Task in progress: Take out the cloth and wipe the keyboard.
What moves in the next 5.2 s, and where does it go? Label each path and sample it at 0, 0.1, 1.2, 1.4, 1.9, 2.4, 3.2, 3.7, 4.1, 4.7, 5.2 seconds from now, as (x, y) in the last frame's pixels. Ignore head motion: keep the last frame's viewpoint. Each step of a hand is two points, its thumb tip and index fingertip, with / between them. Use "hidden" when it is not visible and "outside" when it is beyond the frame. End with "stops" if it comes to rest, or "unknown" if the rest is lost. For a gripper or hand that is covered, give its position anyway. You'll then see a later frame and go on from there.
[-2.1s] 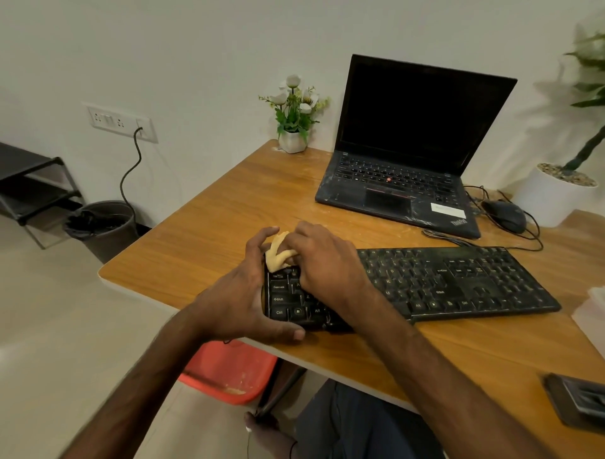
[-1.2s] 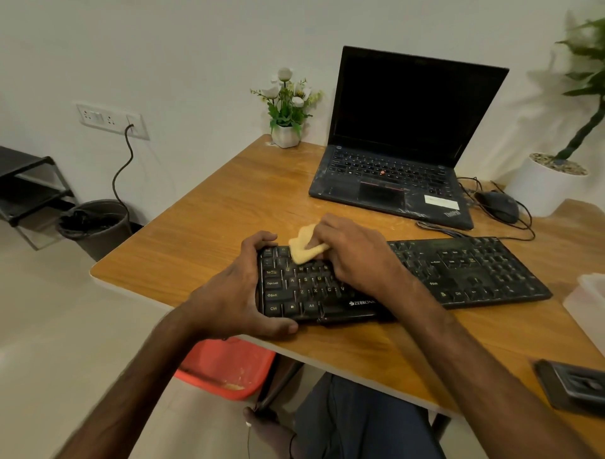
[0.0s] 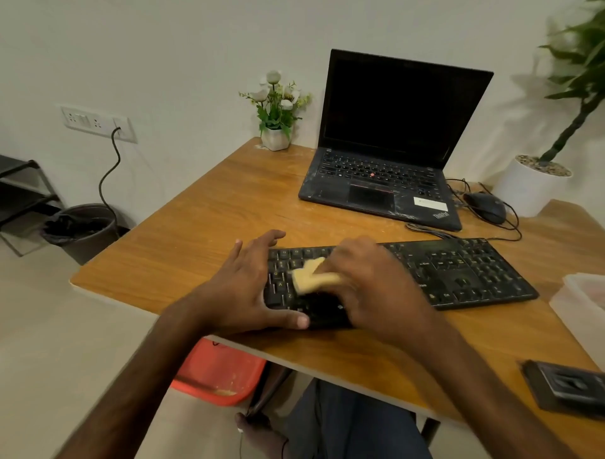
black external keyboard: (397, 277) (400, 277) (401, 277) (401, 278) (401, 277) (402, 277) (389, 279) stops
yellow cloth: (311, 277) (302, 289) (313, 274) (351, 262) (353, 251) (320, 271) (370, 249) (367, 236) (277, 239) (260, 289) (374, 259)
left hand: (308, 323)/(287, 229) (312, 327)/(293, 229) (311, 328)/(295, 240) (311, 327)/(293, 242) (311, 326)/(293, 245) (310, 326)/(291, 245) (296, 334)/(276, 230) (287, 337)/(270, 234) (285, 339)/(267, 232) (280, 344)/(256, 224) (280, 342)/(264, 232)
right hand: (326, 288)/(315, 271) (314, 304)/(299, 291) (317, 281)/(309, 260) (356, 231)/(353, 221) (340, 270)/(354, 237) (332, 283)/(323, 247) (374, 263)/(373, 245) (373, 233)/(375, 224) (272, 252)/(280, 229) (275, 309)/(254, 293) (386, 273)/(364, 254)

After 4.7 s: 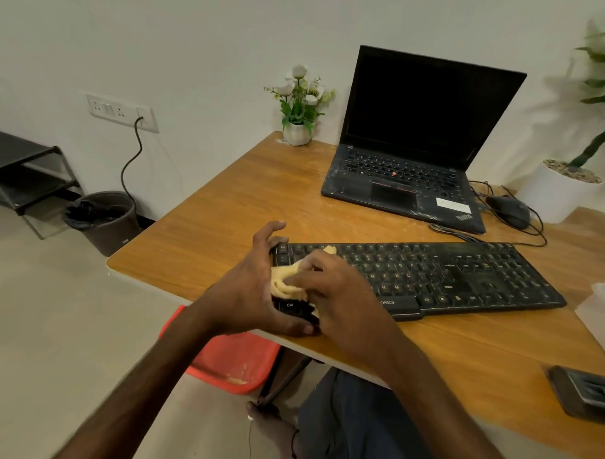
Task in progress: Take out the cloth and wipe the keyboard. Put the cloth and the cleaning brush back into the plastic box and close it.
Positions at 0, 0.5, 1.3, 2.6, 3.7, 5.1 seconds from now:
yellow cloth: (289, 281) (402, 257) (448, 246) (401, 276) (509, 311) outside
left hand: (308, 335)/(287, 217) (308, 334)/(294, 225) (307, 331)/(293, 232) (310, 327)/(296, 234) (472, 319)/(489, 281) outside
right hand: (303, 301)/(283, 284) (413, 272)/(392, 252) (454, 249)/(442, 225) (389, 261)/(373, 252) (472, 297)/(501, 271) outside

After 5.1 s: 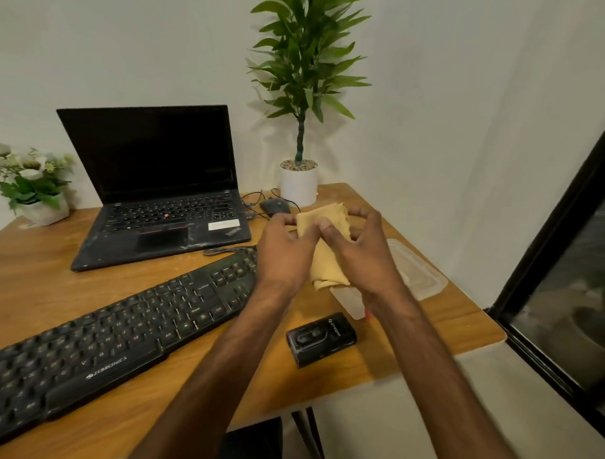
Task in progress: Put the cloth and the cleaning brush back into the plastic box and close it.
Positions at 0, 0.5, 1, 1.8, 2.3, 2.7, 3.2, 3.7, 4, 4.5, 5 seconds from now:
yellow cloth: (324, 246) (355, 265) (346, 272) (355, 268) stops
black cleaning brush: (321, 339) (321, 339) (321, 339) (321, 339) (305, 325) (339, 256) (345, 267) (351, 269) (357, 287) stops
clear plastic lid: (416, 271) (416, 271) (416, 271) (416, 271) (416, 271) (416, 271) (416, 271) (416, 271) (416, 271) (406, 273) (432, 256)
left hand: (320, 218)/(306, 220) (342, 243)/(331, 242) (333, 248)/(329, 250) (309, 305)/(297, 276) (305, 344)/(296, 303) (316, 258)/(314, 232) (328, 295)/(331, 259) (350, 302)/(342, 266) (348, 303)/(343, 271) (341, 304)/(337, 284) (347, 310)/(331, 276)
right hand: (324, 215)/(346, 205) (353, 245)/(358, 241) (351, 260)/(346, 253) (334, 299)/(326, 287) (303, 344)/(299, 302) (329, 269)/(345, 236) (340, 273)/(362, 254) (342, 273)/(363, 258) (399, 251)/(402, 239) (397, 305)/(404, 290) (457, 244)/(466, 255)

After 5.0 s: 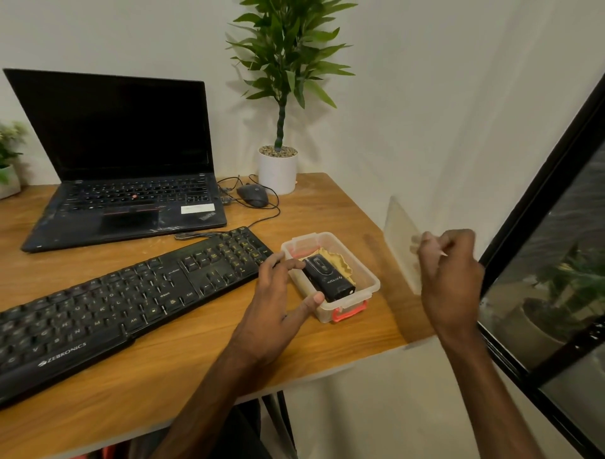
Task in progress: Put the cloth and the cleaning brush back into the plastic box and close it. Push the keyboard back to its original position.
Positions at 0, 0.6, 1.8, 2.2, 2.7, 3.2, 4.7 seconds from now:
black external keyboard: (121, 306) (121, 306) (121, 306) (121, 306) (121, 306) (121, 306) (134, 298)
clear plastic box with red latches: (330, 277) (330, 277) (335, 263) (315, 216) (310, 207) (307, 204) (307, 211)
clear plastic lid: (405, 243) (335, 255) (336, 247) (316, 204) (311, 196) stops
left hand: (321, 295)/(307, 262) (324, 294)/(293, 245) (335, 277)/(319, 237) (311, 230)/(304, 205) (306, 225)/(294, 197) (305, 226)/(289, 196) (18, 407)/outside
right hand: (429, 232)/(436, 244) (391, 256)/(390, 243) (345, 271)/(355, 247) (319, 218)/(328, 208) (313, 210)/(323, 199) (310, 208)/(320, 197) (255, 237)/(261, 245)

